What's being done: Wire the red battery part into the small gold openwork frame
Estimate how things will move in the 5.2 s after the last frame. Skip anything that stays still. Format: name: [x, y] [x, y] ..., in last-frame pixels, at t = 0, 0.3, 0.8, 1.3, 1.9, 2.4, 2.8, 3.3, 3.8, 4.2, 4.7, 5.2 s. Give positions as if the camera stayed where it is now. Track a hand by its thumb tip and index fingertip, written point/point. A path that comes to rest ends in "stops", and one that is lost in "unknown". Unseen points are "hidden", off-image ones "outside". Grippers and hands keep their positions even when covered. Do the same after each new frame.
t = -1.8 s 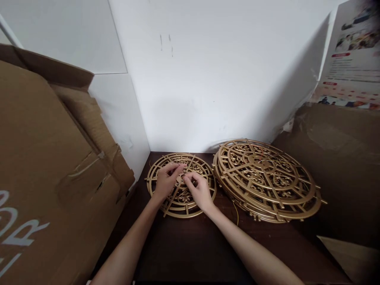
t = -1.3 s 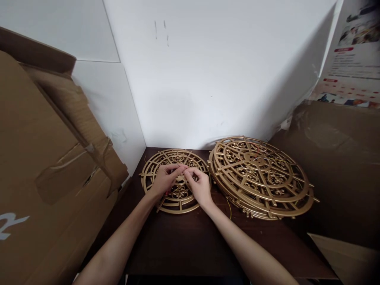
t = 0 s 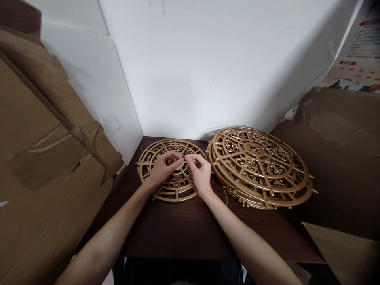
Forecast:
red battery part: hidden [169, 170] [175, 164] hidden hidden hidden hidden [172, 173] [164, 162] [165, 162] [166, 162] [166, 166]
left hand: [185, 161]/[183, 163] [176, 153]/[174, 148] [184, 161]/[183, 157] [185, 162]/[184, 156] [184, 163]/[182, 158] [184, 165]/[182, 157] [184, 164]/[184, 160] [182, 161]/[178, 158] [163, 146]/[159, 148] [161, 149]/[161, 149] [163, 148]/[162, 150] [166, 148]/[164, 150]
right hand: [187, 158]/[185, 159] [187, 157]/[186, 159] [185, 159]/[183, 160] [185, 159]/[183, 161] [184, 159]/[183, 161] [184, 160]/[182, 162] [183, 160]/[182, 163] [183, 162]/[181, 162] [176, 168]/[174, 170] [170, 175]/[169, 178] [171, 173]/[171, 176] [167, 178]/[171, 184]

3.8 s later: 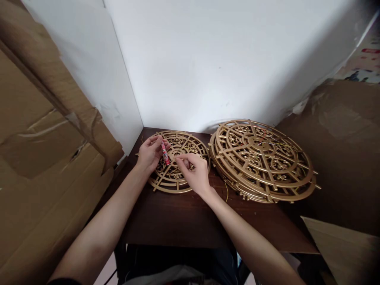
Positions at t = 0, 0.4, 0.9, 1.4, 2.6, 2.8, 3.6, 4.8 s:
left hand: [164, 136]/[160, 138] [162, 139]/[162, 140] [164, 139]/[162, 140] [167, 139]/[165, 140] [168, 140]/[167, 142] [166, 139]/[165, 141] [163, 138]/[160, 139] [185, 154]/[187, 154]
right hand: [178, 158]/[176, 161] [171, 166]/[170, 168] [172, 164]/[171, 167] [168, 169]/[172, 175] [165, 172]/[174, 180] [163, 175]/[173, 183] [161, 179]/[166, 182] [198, 148]/[189, 153]

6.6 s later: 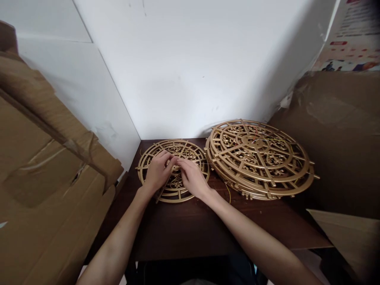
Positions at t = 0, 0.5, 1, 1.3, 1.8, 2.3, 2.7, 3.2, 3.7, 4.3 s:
left hand: [176, 158]/[176, 163] [176, 165]/[175, 164] [174, 161]/[175, 163] [175, 157]/[174, 158] [166, 151]/[165, 152] [156, 147]/[157, 148] [161, 149]/[155, 136] [176, 163]/[175, 161] [175, 164]/[174, 165] [174, 164]/[173, 166]
right hand: [184, 171]/[172, 165] [183, 166]/[175, 164] [185, 165]/[176, 165] [184, 165]/[177, 164] [184, 165]/[177, 163] [185, 164]/[178, 162] [183, 165]/[178, 160] [184, 163]/[178, 159] [189, 165]/[180, 170] [182, 172]/[172, 173]

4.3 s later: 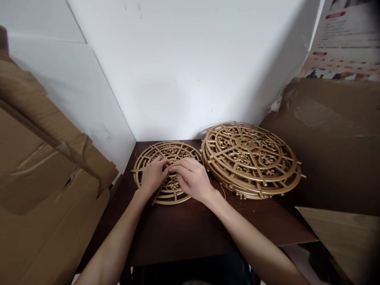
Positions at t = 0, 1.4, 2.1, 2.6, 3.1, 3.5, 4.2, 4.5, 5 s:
red battery part: hidden hidden [174, 200] [154, 214] [122, 195] hidden hidden hidden [152, 160]
round gold openwork frame: [250, 150] hidden [170, 125] [158, 161] [162, 159] [166, 167] stops
left hand: [170, 166]/[170, 168] [178, 173]/[182, 173] [181, 227]/[205, 205] [128, 248]/[161, 245] [69, 236]/[122, 217] [168, 172]/[170, 174] [170, 163]/[170, 165] [170, 164]/[172, 166] [164, 155]/[165, 156]

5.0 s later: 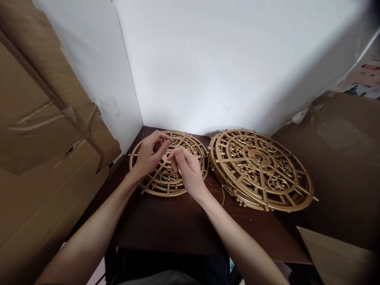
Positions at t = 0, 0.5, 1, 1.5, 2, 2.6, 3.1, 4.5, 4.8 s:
red battery part: [157, 146] [166, 155] [167, 157] [167, 159] [165, 161] [165, 160] [163, 157] [168, 163] [169, 163]
left hand: [171, 143]/[172, 144] [182, 160]/[171, 158] [184, 161]/[170, 159] [183, 169]/[169, 160] [183, 172]/[166, 162] [184, 170]/[166, 165] [179, 164]/[176, 158] [182, 160]/[187, 161] [181, 159]/[186, 162]
right hand: [178, 151]/[172, 164] [173, 162]/[165, 169] [173, 164]/[165, 166] [177, 169]/[167, 164] [178, 170]/[166, 166] [180, 168]/[170, 169] [184, 169]/[173, 160] [181, 157]/[185, 164] [182, 159]/[185, 164]

